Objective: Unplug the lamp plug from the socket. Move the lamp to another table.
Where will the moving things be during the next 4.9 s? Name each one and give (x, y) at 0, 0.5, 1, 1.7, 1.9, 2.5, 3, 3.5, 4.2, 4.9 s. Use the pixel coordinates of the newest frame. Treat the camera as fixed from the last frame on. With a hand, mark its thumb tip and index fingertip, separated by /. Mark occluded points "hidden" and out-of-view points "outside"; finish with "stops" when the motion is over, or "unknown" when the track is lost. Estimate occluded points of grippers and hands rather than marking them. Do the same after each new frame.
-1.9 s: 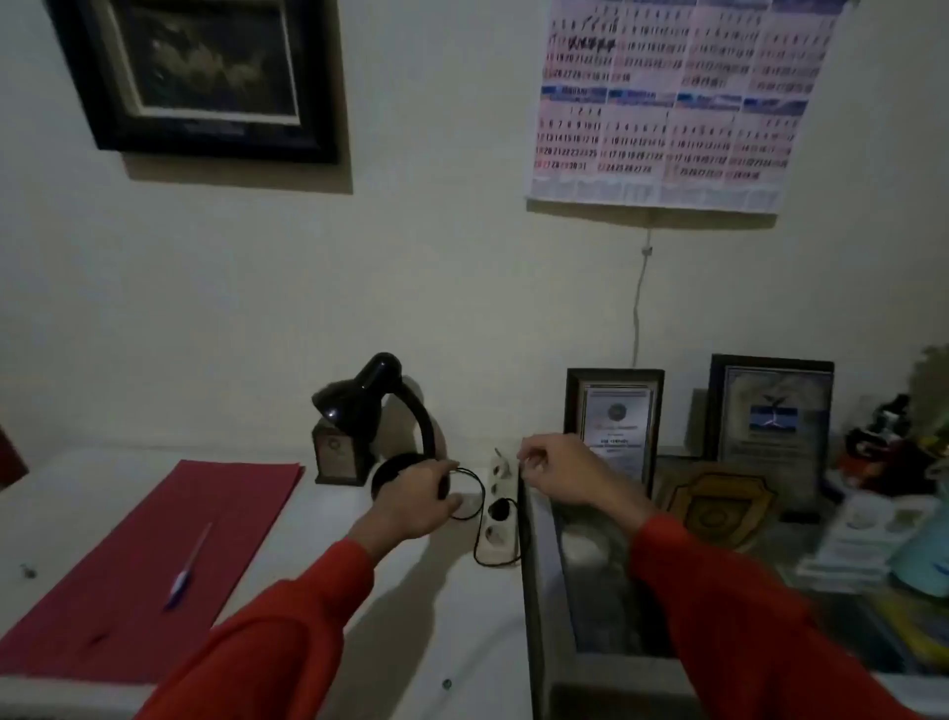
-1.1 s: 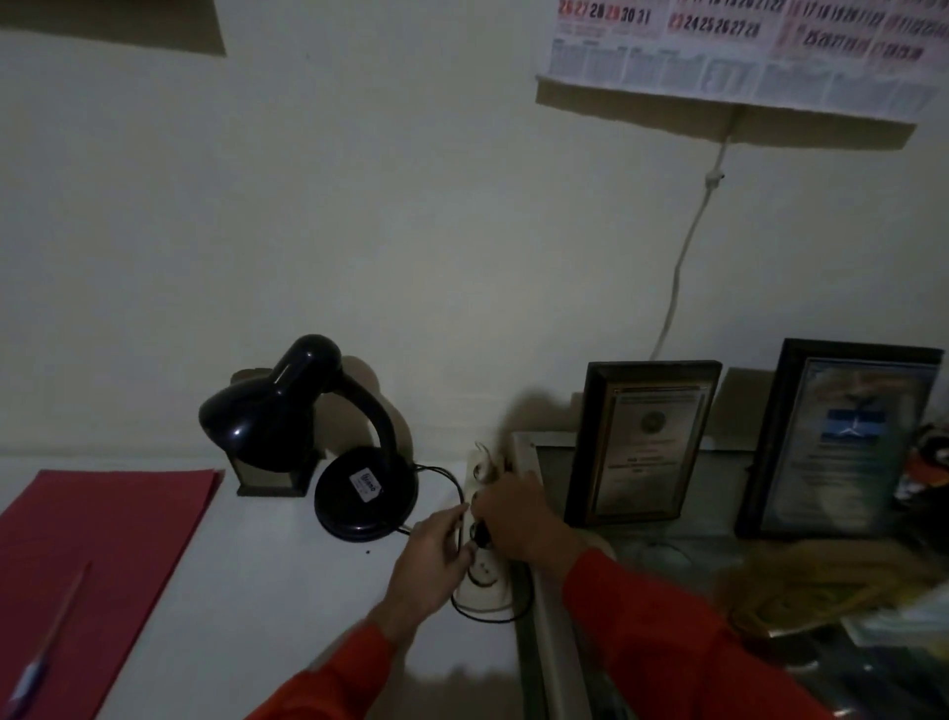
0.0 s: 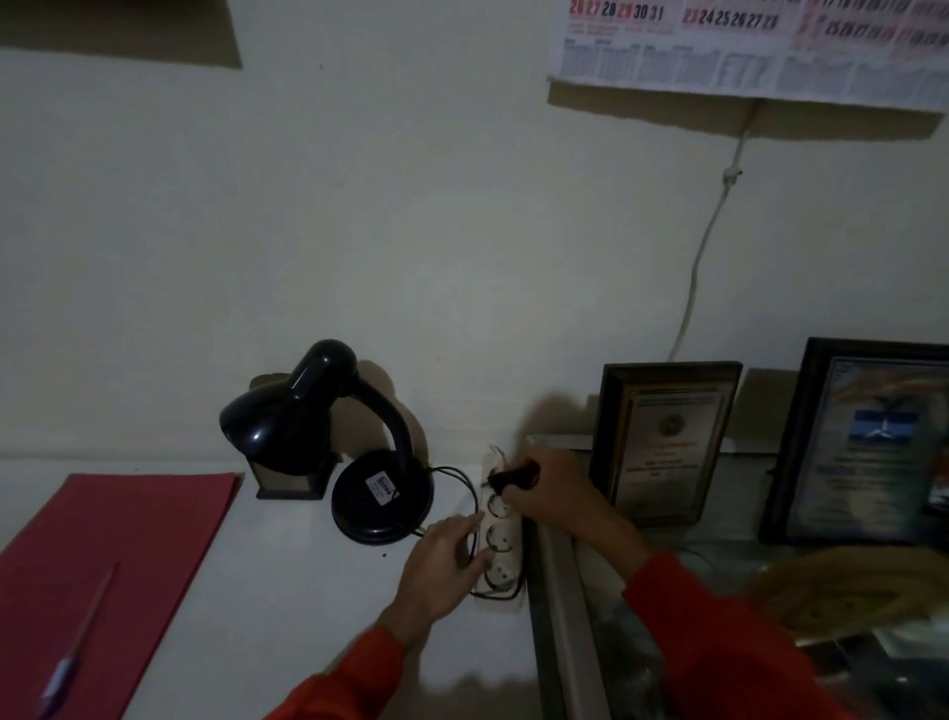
black gooseneck desk lamp: (360, 390) (360, 390) (369, 413) (280, 571) (279, 685) hidden hidden hidden hidden hidden
black two-pin lamp plug: (512, 478) (495, 449) (506, 441) (552, 463) (619, 545) hidden hidden hidden hidden hidden
left hand: (493, 546)/(486, 512) (404, 420)/(366, 405) (349, 389)/(381, 382) (187, 518)/(344, 502) (140, 695)/(356, 636) unknown
right hand: (505, 491)/(520, 490) (493, 464)/(476, 457) (506, 450)/(486, 448) (548, 473)/(530, 481) (605, 550)/(583, 559) unknown

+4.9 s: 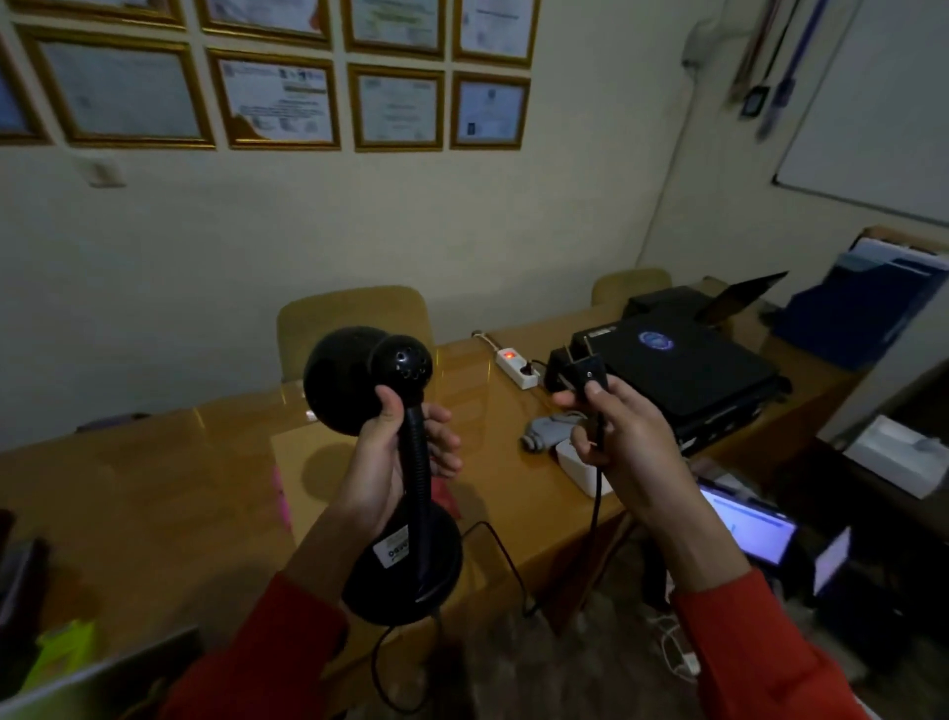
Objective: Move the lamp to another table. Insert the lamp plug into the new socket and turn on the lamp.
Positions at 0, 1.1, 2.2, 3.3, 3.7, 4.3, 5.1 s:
black gooseneck desk lamp: (414, 453) (511, 406) (507, 410) (498, 416) stops
black two-pin lamp plug: (587, 374) (624, 316) (604, 311) (528, 336) (520, 358) stops
left hand: (392, 391)/(453, 425) (543, 370)/(535, 392) (578, 389)/(560, 382) (517, 394)/(501, 382) unknown
right hand: (583, 380)/(561, 379) (623, 321)/(615, 316) (610, 306)/(604, 306) (529, 336)/(529, 337) (521, 351)/(519, 348) (522, 355)/(521, 354) (558, 399)/(548, 401)

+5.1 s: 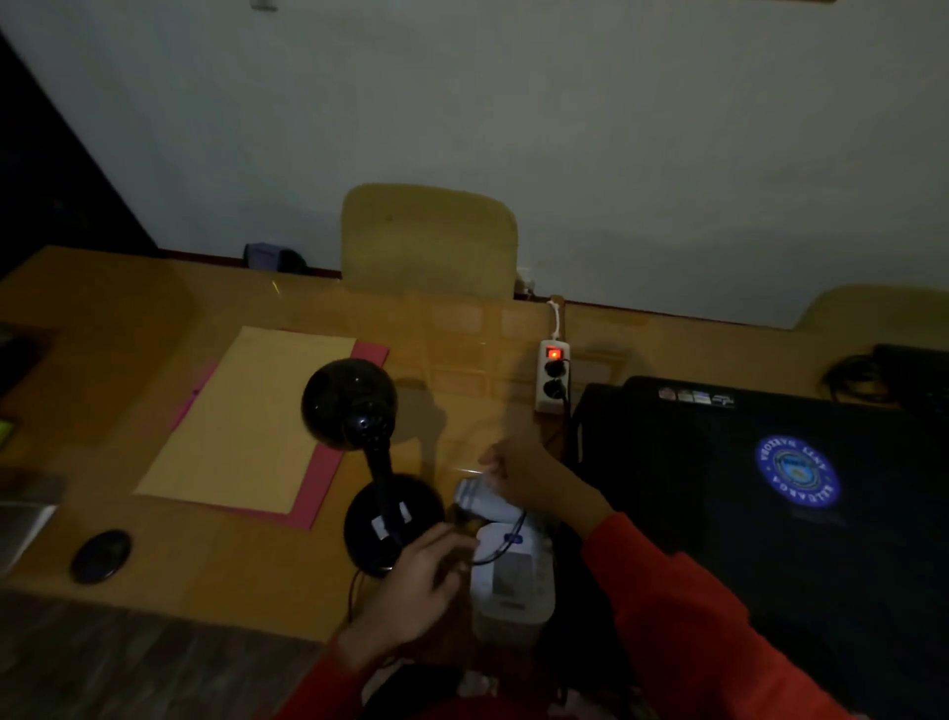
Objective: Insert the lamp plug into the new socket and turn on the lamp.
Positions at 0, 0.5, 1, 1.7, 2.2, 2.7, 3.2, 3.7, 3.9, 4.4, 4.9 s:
black gooseneck desk lamp: (377, 457) (391, 461) (395, 460) (426, 489) (408, 484) (409, 478) (402, 476) stops
left hand: (459, 561)/(482, 545) (349, 590)/(356, 564) (354, 572)/(362, 522) (391, 607)/(399, 566) (397, 563)/(407, 520) (406, 596)/(408, 547) (379, 593)/(401, 537) (395, 602)/(400, 539) (394, 635)/(397, 559) (396, 631)/(396, 587) (396, 656)/(404, 583)
right hand: (489, 472)/(485, 462) (418, 556)/(416, 528) (391, 520)/(396, 496) (435, 559)/(444, 525) (375, 495)/(423, 426) (385, 484)/(413, 432) (380, 483)/(403, 430) (381, 486)/(402, 432) stops

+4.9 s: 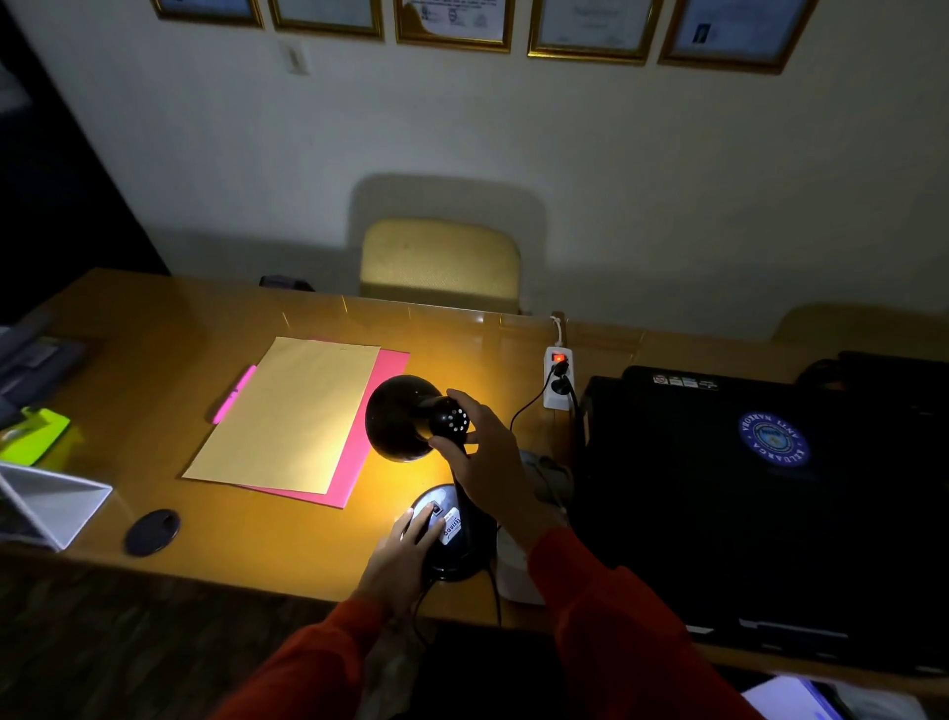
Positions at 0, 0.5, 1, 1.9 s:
left hand: (432, 610)/(436, 548) (422, 554)/(433, 501) (421, 554)/(435, 504) (432, 548)/(438, 504)

